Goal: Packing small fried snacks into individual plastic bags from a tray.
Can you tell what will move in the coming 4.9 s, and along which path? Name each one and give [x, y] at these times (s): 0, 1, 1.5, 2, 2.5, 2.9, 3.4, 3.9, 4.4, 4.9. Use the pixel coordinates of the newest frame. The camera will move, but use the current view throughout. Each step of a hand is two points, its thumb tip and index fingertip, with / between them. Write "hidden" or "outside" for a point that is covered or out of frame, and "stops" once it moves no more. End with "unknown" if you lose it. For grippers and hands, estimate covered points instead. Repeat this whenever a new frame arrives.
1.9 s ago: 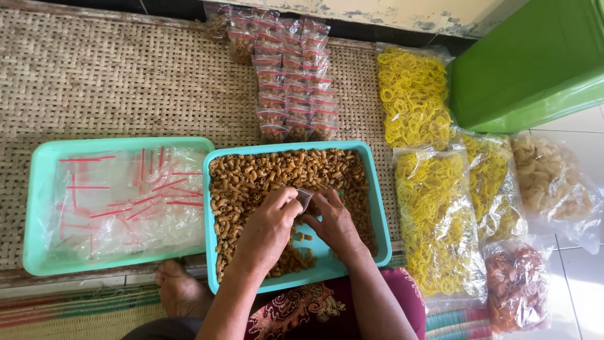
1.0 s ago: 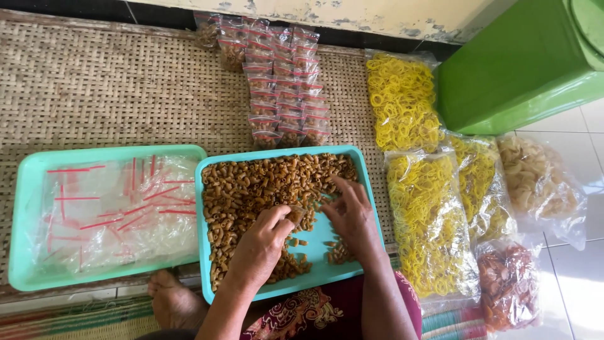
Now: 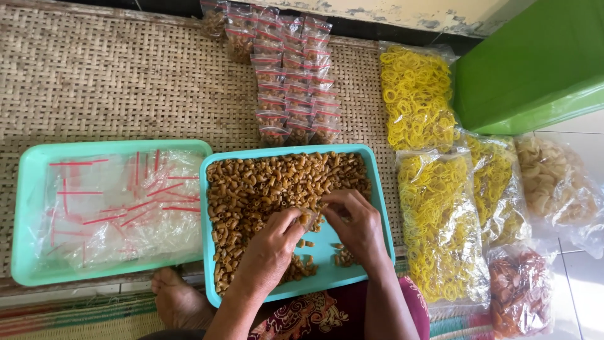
right hand: [322, 211]/[324, 200] [309, 204]/[312, 176] [323, 210]/[323, 197] [328, 221]/[335, 186] [310, 209]/[309, 185] [320, 207]/[320, 197] [328, 221]/[331, 188] [309, 209]/[308, 184] [311, 219]/[312, 209] [311, 219]/[315, 183]

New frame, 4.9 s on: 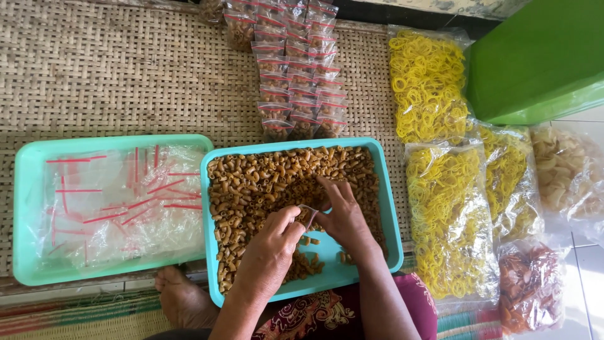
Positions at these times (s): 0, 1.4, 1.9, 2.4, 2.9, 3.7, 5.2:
small clear zip bag with red seal: [305, 217] [300, 215] [301, 214] [294, 213] [283, 229] [286, 223] [285, 223]
left hand: [292, 233]/[298, 227] [288, 232]/[295, 231] [292, 227]/[296, 228] [285, 223]/[290, 225] [274, 241]/[279, 244] [276, 237]/[280, 242] [275, 236]/[279, 241]
right hand: [314, 214]/[318, 177] [312, 207]/[309, 175] [320, 212]/[320, 207] [328, 240]/[333, 208] [308, 234]/[311, 206] [307, 231]/[309, 216] [314, 242]/[322, 203]

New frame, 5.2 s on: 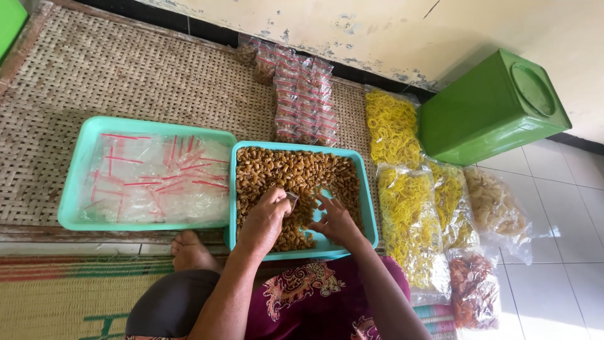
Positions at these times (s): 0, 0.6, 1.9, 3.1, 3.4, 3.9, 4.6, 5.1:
right hand: [308, 225]/[316, 196] [304, 205]/[304, 199] [306, 208]/[306, 203] [303, 205]/[303, 199] [303, 199]/[304, 185] [291, 222]/[297, 185] [302, 202]/[302, 194] [299, 225]/[303, 192]

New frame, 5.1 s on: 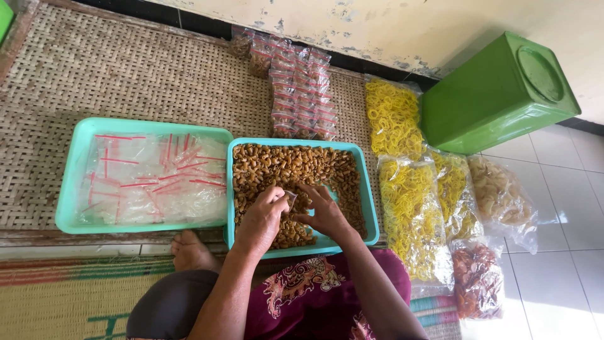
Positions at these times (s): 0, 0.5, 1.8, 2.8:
left hand: [278, 211]/[283, 213] [278, 211]/[282, 214] [291, 202]/[292, 191] [290, 197]/[292, 197]
right hand: [295, 219]/[299, 186] [298, 211]/[296, 205] [296, 206]/[301, 200] [304, 191]/[299, 189]

